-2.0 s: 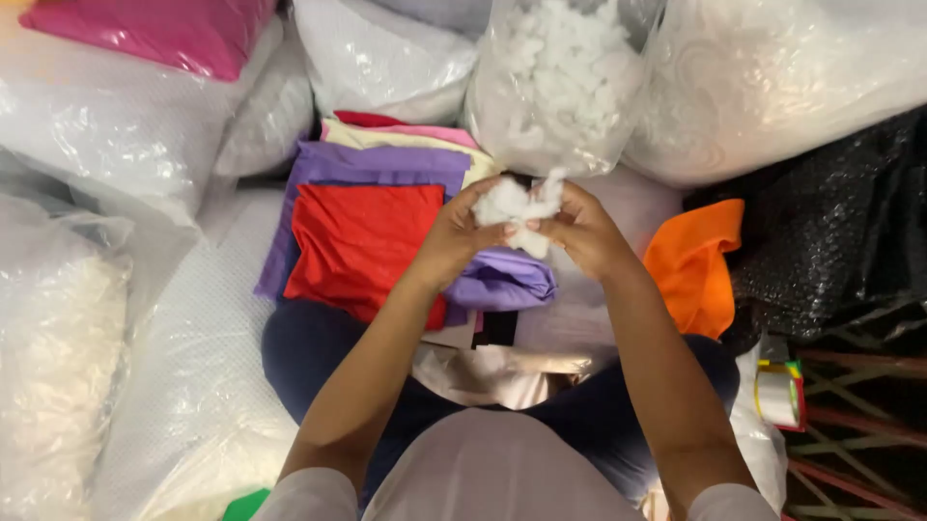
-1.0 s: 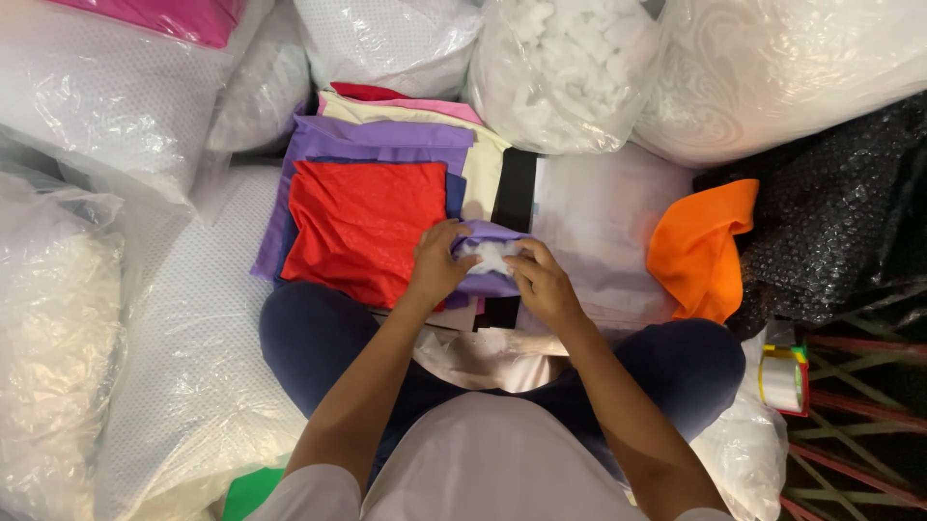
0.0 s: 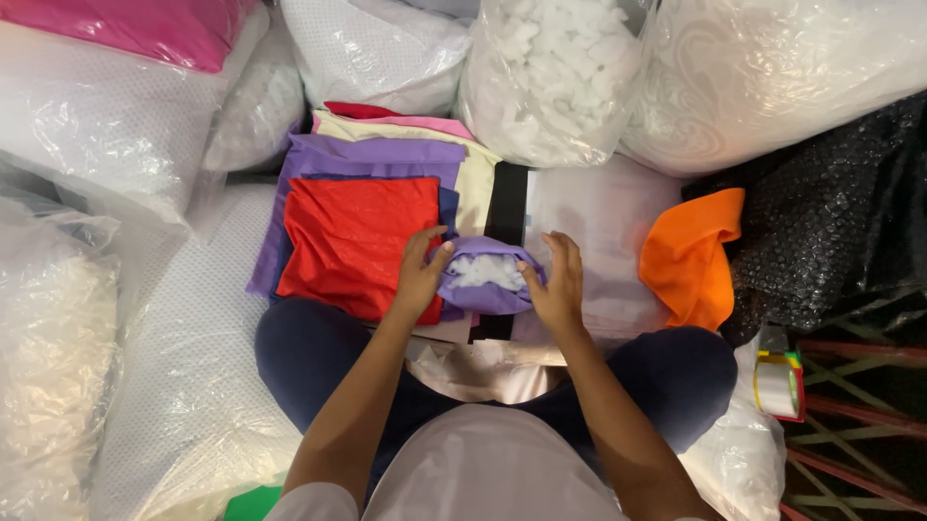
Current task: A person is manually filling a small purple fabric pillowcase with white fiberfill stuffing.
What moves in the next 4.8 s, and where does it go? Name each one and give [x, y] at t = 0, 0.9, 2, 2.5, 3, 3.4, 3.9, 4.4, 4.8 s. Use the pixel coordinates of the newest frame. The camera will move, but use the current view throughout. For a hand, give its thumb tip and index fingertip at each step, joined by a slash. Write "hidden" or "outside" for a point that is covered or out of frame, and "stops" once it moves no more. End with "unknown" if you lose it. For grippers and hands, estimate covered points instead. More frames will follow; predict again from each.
small purple pillowcase: [490, 278] [489, 282] [489, 282] [489, 282] [489, 282] [497, 281] [494, 277] [472, 268] [467, 264]
large white fiberfill clump: hidden hidden [643, 95] [519, 247] [506, 243] [488, 253] [506, 261] [486, 270] [485, 262]
left hand: [452, 246]/[446, 229] [487, 176]/[487, 149] [469, 193]/[458, 171] [501, 268]/[495, 232] [504, 282]/[490, 244] [461, 264]/[458, 236] [489, 279]/[477, 239] [466, 270]/[442, 243] [474, 291]/[470, 255]
right hand: [519, 261]/[543, 232] [599, 79]/[610, 23] [623, 80]/[633, 64] [521, 271]/[523, 239] [528, 264]/[518, 245] [509, 234]/[509, 210] [525, 274]/[522, 253] [491, 288]/[502, 269] [496, 276]/[493, 245]

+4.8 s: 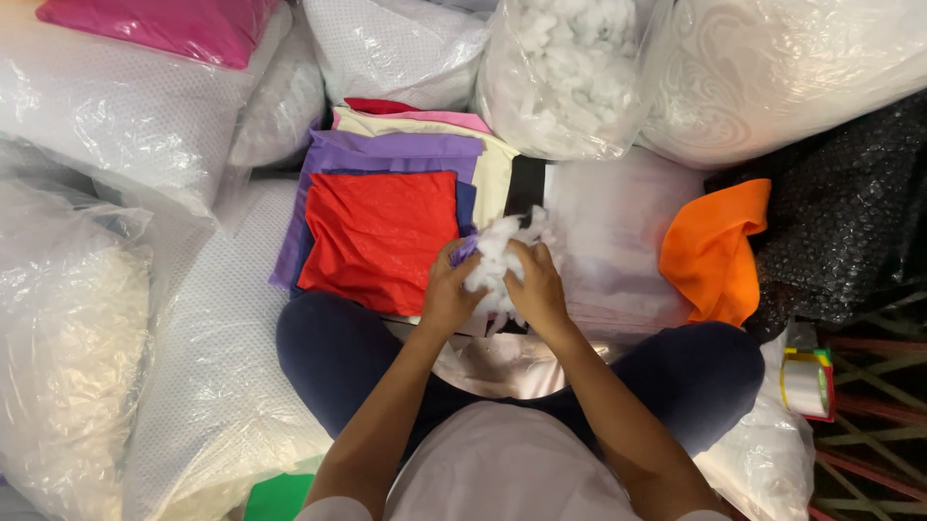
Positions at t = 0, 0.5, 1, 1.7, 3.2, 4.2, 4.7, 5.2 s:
small purple pillowcase: [482, 263] [505, 273] [499, 276] [504, 279] [493, 282] [499, 275] stops
large white fiberfill clump: [500, 262] [495, 269] [510, 267] [512, 262] [489, 270] [499, 274] [497, 273] [498, 281]
left hand: [488, 291]/[485, 255] [481, 286]/[475, 243] [477, 285]/[479, 265] [499, 291]/[488, 263] [460, 261]/[450, 243] [483, 288]/[478, 255] [484, 293]/[461, 231] [461, 291]/[471, 260]
right hand: [511, 276]/[508, 246] [503, 295]/[512, 269] [522, 288]/[554, 244] [528, 281]/[540, 279] [516, 280]/[512, 245] [524, 290]/[514, 253] [542, 292]/[532, 255] [541, 303]/[540, 272]

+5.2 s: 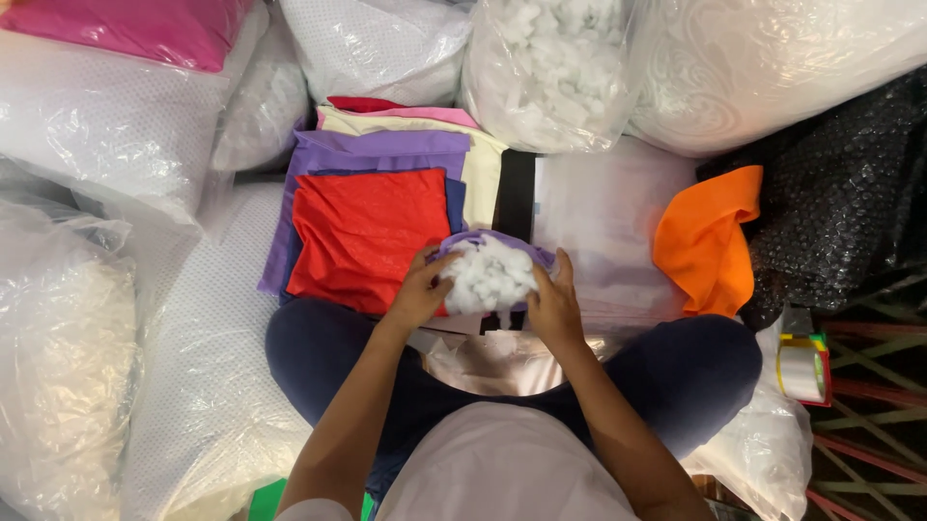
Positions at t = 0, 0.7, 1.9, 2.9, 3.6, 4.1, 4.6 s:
large white fiberfill clump: [488, 275] [487, 269] [477, 256] [489, 262] [496, 260] [494, 259] [507, 268]
left hand: [451, 286]/[460, 255] [444, 247]/[448, 247] [461, 279]/[450, 234] [468, 285]/[451, 220] [488, 307]/[493, 226] [504, 308]/[512, 239] [504, 299]/[515, 257]
right hand: [532, 296]/[530, 264] [539, 263]/[534, 262] [463, 300]/[464, 261] [496, 303]/[514, 231] [507, 285]/[517, 240] [505, 288]/[495, 278] [534, 296]/[536, 285]

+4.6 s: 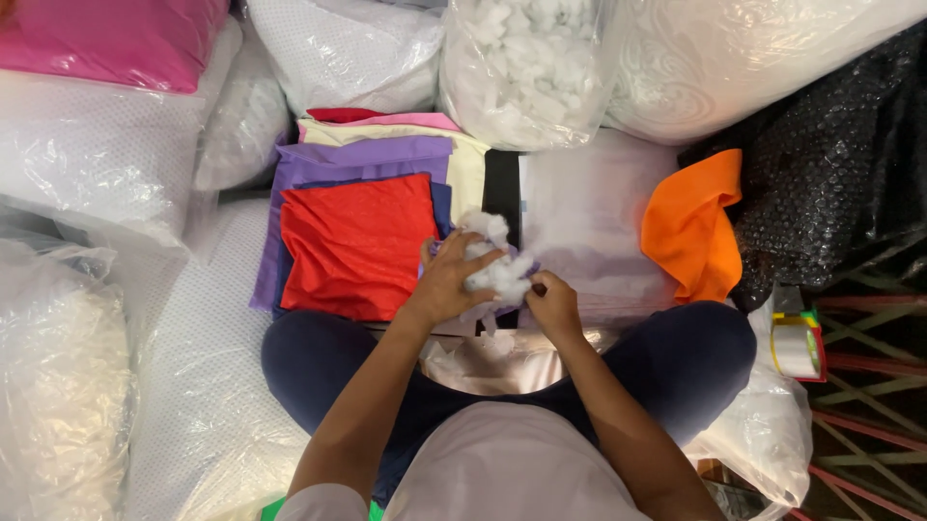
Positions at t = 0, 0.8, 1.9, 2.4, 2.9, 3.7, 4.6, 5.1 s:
small purple pillowcase: [485, 278] [484, 279] [484, 274] [485, 273] [472, 271] [455, 271] [461, 277] [462, 275]
large white fiberfill clump: [495, 268] [487, 275] [487, 275] [488, 271] [481, 274] [468, 265] [459, 274] [471, 277]
left hand: [494, 298]/[502, 256] [463, 246]/[448, 211] [440, 247]/[427, 240] [438, 271]/[433, 268] [428, 269]/[417, 265] [410, 265]/[420, 267] [434, 276]/[432, 265] [441, 275]/[428, 264]
right hand: [525, 293]/[527, 283] [533, 285]/[537, 269] [535, 271]/[538, 263] [538, 264]/[542, 260] [518, 234]/[535, 212] [488, 271]/[479, 249] [450, 285]/[441, 280] [493, 297]/[519, 258]

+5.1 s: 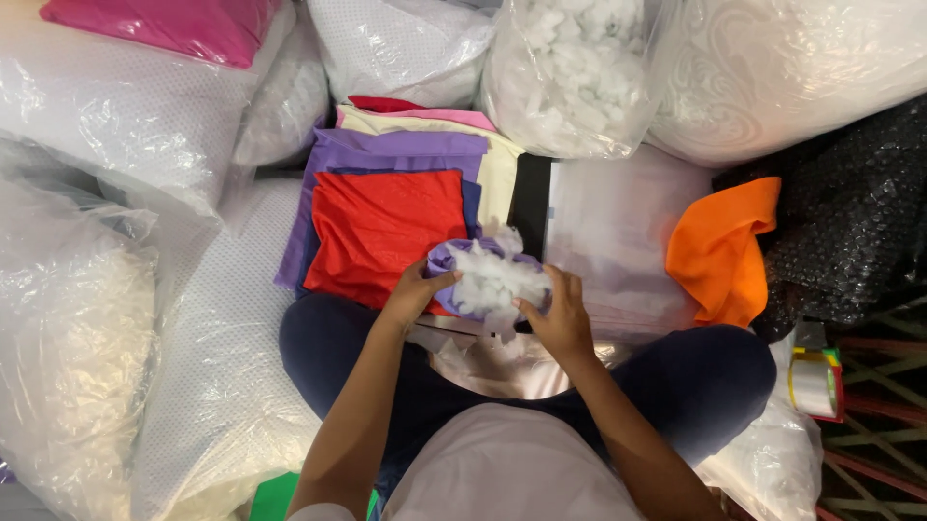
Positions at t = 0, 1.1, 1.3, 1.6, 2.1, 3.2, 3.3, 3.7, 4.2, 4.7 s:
large white fiberfill clump: [494, 281] [487, 271] [490, 266] [479, 274] [486, 280] [474, 291] [473, 294] [481, 284] [490, 287] [494, 279]
left hand: [464, 276]/[451, 264] [455, 268]/[440, 247] [451, 279]/[444, 255] [464, 254]/[450, 261] [472, 273]/[450, 250] [474, 273]/[467, 265] [477, 280]/[469, 254] [453, 267]/[441, 240] [453, 268]/[447, 240] [447, 261]/[446, 240]
right hand: [514, 303]/[545, 267] [482, 330]/[509, 265] [505, 298]/[528, 253] [502, 301]/[500, 277] [503, 294]/[507, 268] [476, 289]/[474, 271] [480, 294]/[471, 285] [506, 297]/[507, 275] [543, 264]/[536, 271] [550, 273]/[545, 272]

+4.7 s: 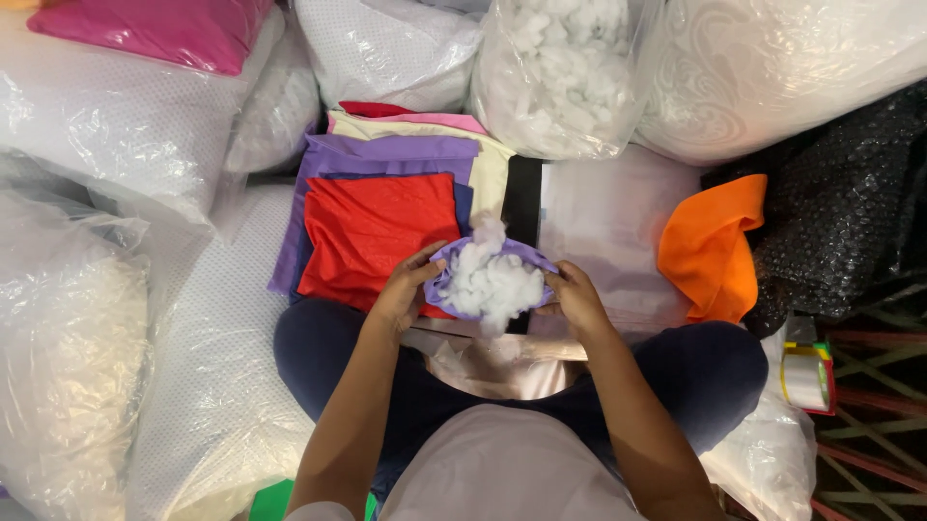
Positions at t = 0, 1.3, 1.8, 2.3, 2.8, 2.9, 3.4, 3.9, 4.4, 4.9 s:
large white fiberfill clump: [491, 281] [492, 272] [481, 280] [470, 283] [477, 280] [481, 274] [485, 273] [496, 276] [492, 272] [494, 258]
left hand: [444, 263]/[443, 242] [487, 266]/[458, 262] [470, 295]/[482, 253] [467, 298]/[463, 254] [461, 291]/[461, 251] [458, 291]/[460, 250] [459, 292]/[458, 243] [468, 293]/[459, 232] [478, 282]/[474, 272] [457, 234]/[464, 237]
right hand: [547, 274]/[541, 273] [494, 308]/[506, 300] [495, 298]/[496, 227] [482, 300]/[475, 267] [504, 292]/[495, 276] [513, 282]/[537, 254] [548, 269]/[551, 267] [528, 275]/[546, 273] [529, 277]/[540, 264] [560, 42]/[586, 4]

